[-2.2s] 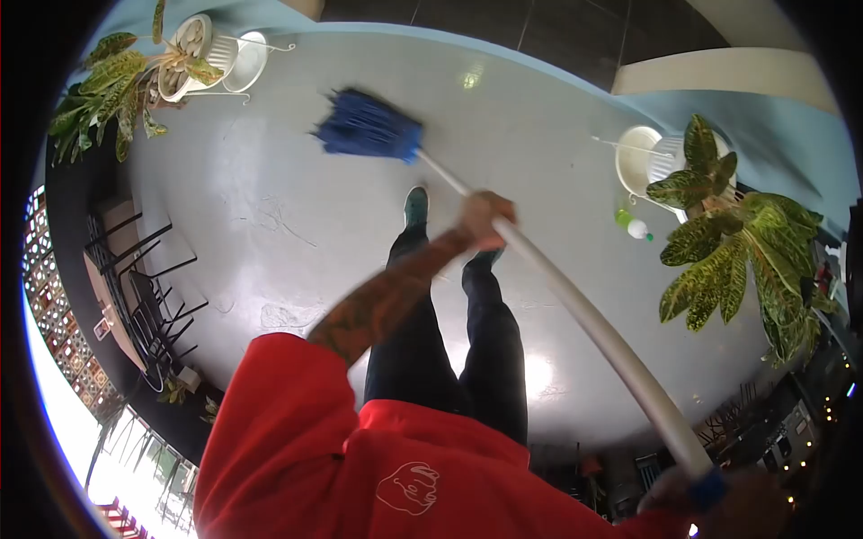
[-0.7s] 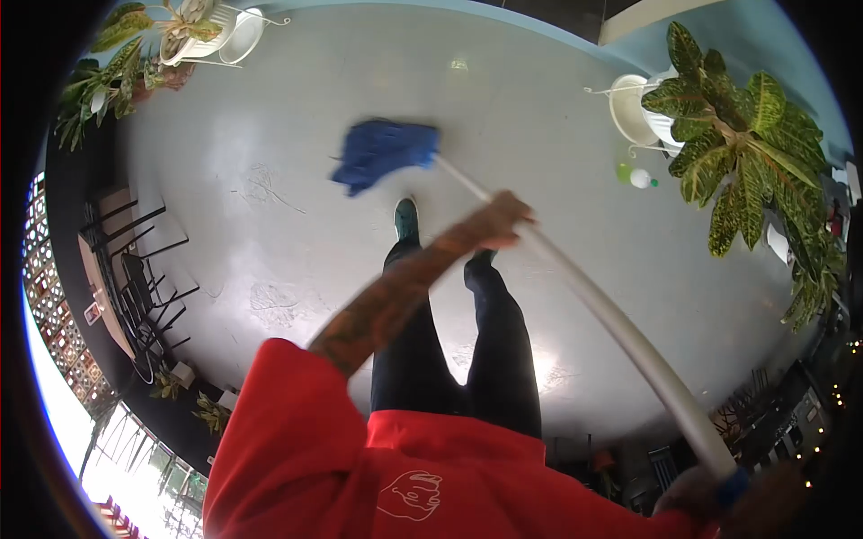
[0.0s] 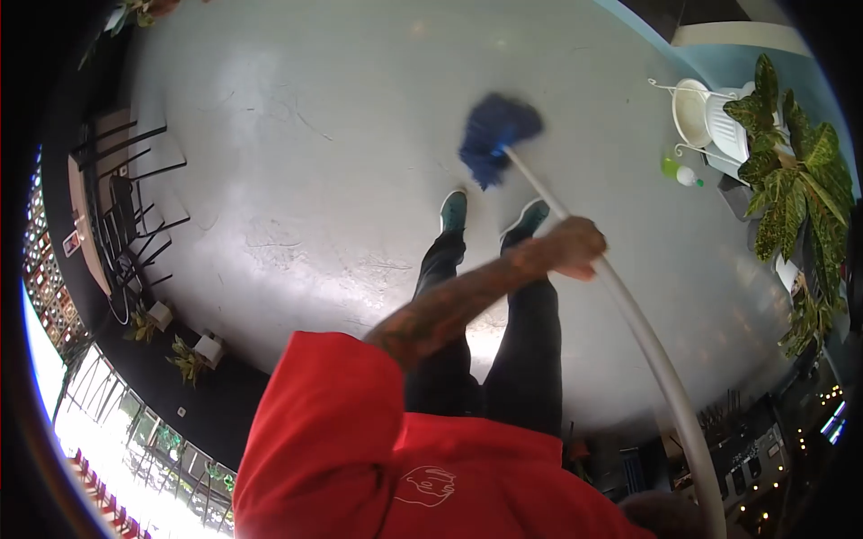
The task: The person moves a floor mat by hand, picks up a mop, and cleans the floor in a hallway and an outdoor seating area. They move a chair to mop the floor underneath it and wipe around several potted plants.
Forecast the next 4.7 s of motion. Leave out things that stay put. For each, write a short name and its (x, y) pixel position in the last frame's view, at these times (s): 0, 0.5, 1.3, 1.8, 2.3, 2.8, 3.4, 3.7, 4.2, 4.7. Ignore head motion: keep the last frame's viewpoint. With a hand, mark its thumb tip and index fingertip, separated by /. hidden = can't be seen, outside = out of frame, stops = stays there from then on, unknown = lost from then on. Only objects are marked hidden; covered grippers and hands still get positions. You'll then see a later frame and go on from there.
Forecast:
blue string mop with silver handle: (550, 201) (390, 201) (330, 275) (306, 308) (415, 408) (394, 422) (287, 375) (338, 427) (440, 476) (347, 443)
left hand: (580, 270)/(589, 256) (373, 178)/(370, 167) unknown

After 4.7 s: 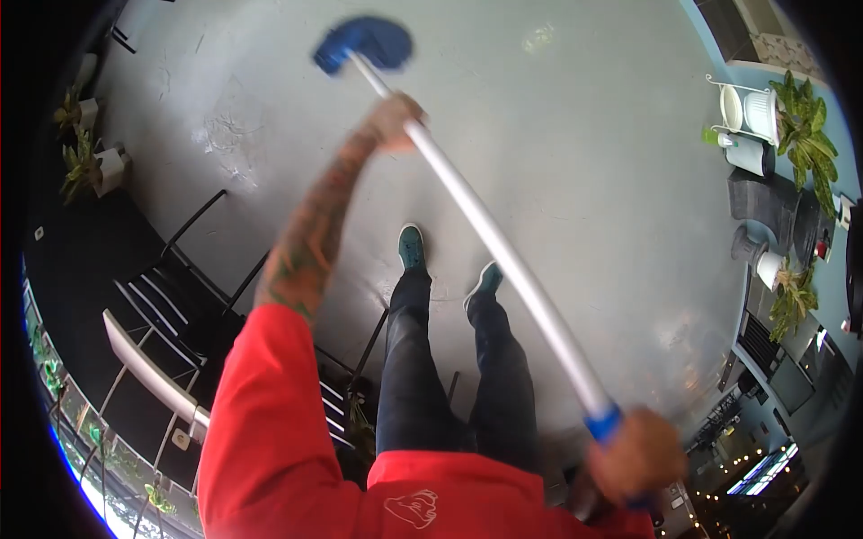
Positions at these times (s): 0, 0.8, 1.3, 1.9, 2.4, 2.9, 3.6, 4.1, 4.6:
blue string mop with silver handle: (418, 135) (273, 191) (207, 229) (202, 237) (298, 311) (203, 292) (423, 204) (406, 295) (289, 321)

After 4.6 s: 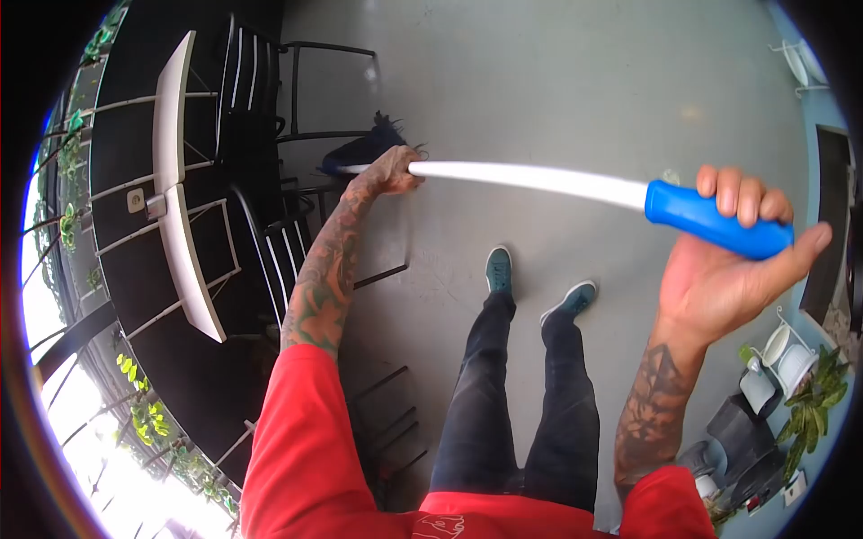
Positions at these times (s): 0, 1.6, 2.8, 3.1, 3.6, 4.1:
blue string mop with silver handle: (421, 168) (324, 188) (384, 211) (328, 183) (309, 200) (391, 179)
left hand: (424, 178)/(418, 174) (343, 190)/(337, 190) (410, 219)/(398, 216) (338, 168)/(329, 165) (335, 187)/(329, 188) (467, 161)/(457, 171)
right hand: (821, 238)/(762, 224) (405, 340)/(416, 335) (590, 526)/(580, 511) (399, 323)/(397, 320) (370, 379)/(370, 371) unknown

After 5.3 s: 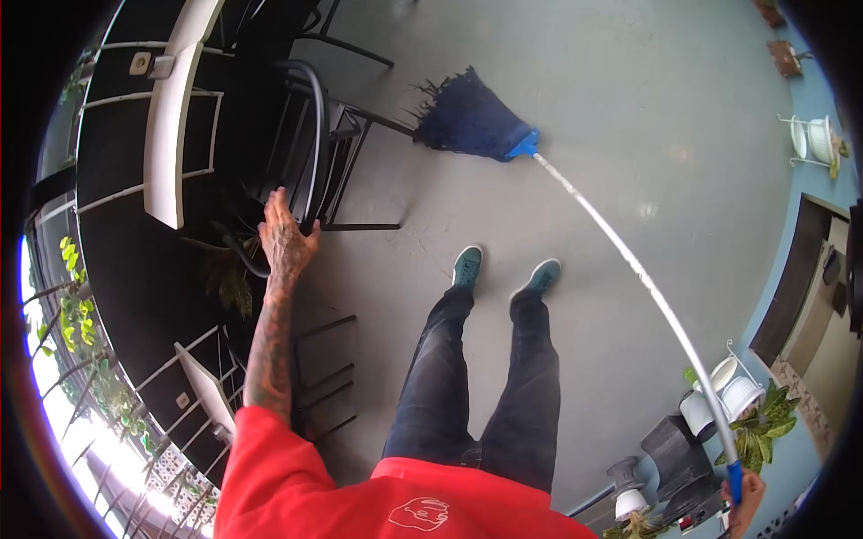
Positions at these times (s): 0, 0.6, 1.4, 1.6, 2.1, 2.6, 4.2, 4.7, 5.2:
blue string mop with silver handle: (614, 239) (572, 199) (470, 167) (372, 185) (525, 165) (595, 302) (602, 270) (560, 253) (465, 187)
black slatted metal chair: (307, 162) (336, 219) (367, 296) (367, 297) (373, 294) (331, 240) (291, 159) stops
left hand: (315, 222)/(281, 187) (376, 317)/(373, 278) (464, 390)/(435, 360) (463, 391)/(438, 360) (463, 390)/(439, 360) (405, 314)/(388, 281) (556, 291)/(559, 269) (562, 276)/(559, 272) (427, 204)/(427, 204)
right hand: (753, 475)/(745, 473) (658, 395)/(665, 399) (671, 273)/(685, 279) (525, 235)/(546, 237) (722, 295)/(728, 292) (669, 484)/(678, 480) (658, 472)/(666, 472) (723, 418)/(726, 388) (706, 296)/(666, 272)

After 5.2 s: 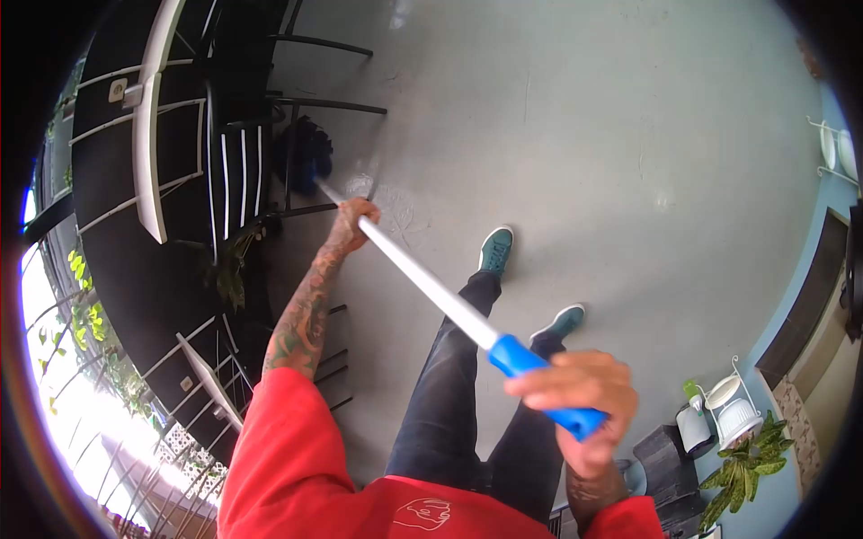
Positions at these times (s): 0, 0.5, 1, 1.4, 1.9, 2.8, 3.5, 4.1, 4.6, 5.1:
blue string mop with silver handle: (367, 226) (665, 356) (704, 405) (717, 423) (553, 410) (766, 440) (663, 458) (631, 477) (726, 473) (716, 466)
left hand: (375, 217)/(375, 217) (597, 318)/(602, 312) unknown

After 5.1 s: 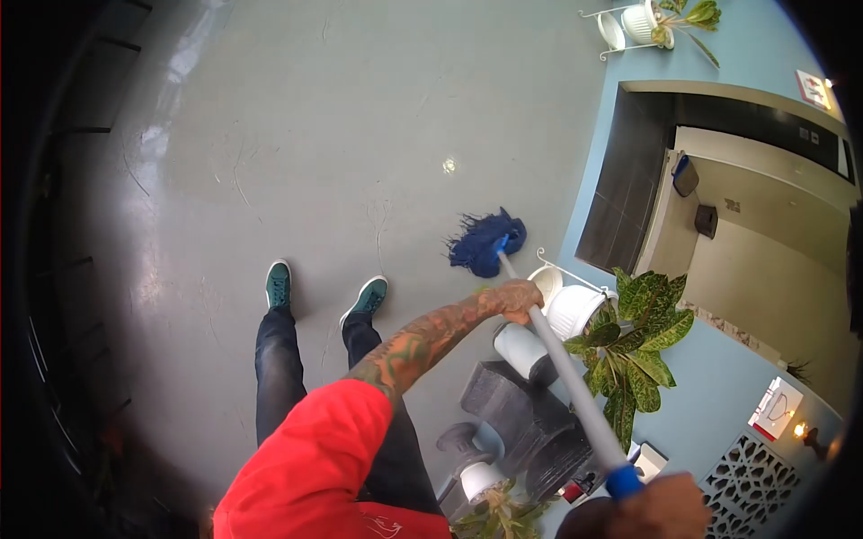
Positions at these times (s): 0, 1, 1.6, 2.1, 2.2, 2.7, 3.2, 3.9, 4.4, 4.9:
blue string mop with silver handle: (512, 275) (309, 280) (570, 279) (591, 285) (598, 287) (606, 378) (619, 500) (427, 241) (446, 247) (443, 275)
left hand: (536, 318)/(531, 312) (335, 305)/(319, 291) (504, 285)/(506, 276) unknown
right hand: outside (643, 535)/(614, 538) (582, 484)/(573, 483) unknown

